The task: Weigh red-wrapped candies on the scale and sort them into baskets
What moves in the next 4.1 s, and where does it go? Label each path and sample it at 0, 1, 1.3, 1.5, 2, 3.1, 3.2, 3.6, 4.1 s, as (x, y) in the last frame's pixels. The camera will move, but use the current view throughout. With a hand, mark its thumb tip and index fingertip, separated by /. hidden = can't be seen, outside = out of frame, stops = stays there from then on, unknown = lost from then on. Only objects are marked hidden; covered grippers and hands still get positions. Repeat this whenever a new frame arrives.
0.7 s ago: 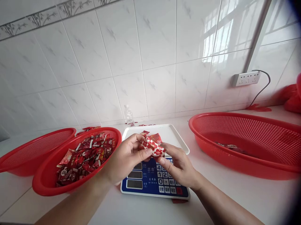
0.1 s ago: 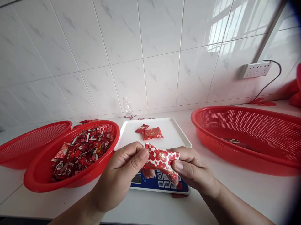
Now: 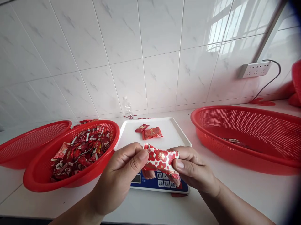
white candy packet with red flowers: (161, 160) (159, 163) (161, 164) (161, 165) (160, 139) (153, 139) stops
left hand: (144, 151)/(148, 169) (140, 152)/(143, 171) (140, 154)/(142, 171) (141, 154)/(144, 170) (143, 138)/(141, 130) unknown
right hand: (173, 162)/(175, 182) (181, 178)/(179, 181) (182, 180)/(180, 184) (183, 180)/(181, 184) (161, 138)/(167, 146) (160, 139)/(158, 138) stops

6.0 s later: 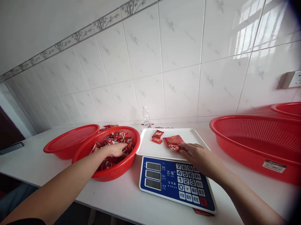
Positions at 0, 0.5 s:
left hand: (127, 156)/(129, 152) (143, 134)/(143, 131)

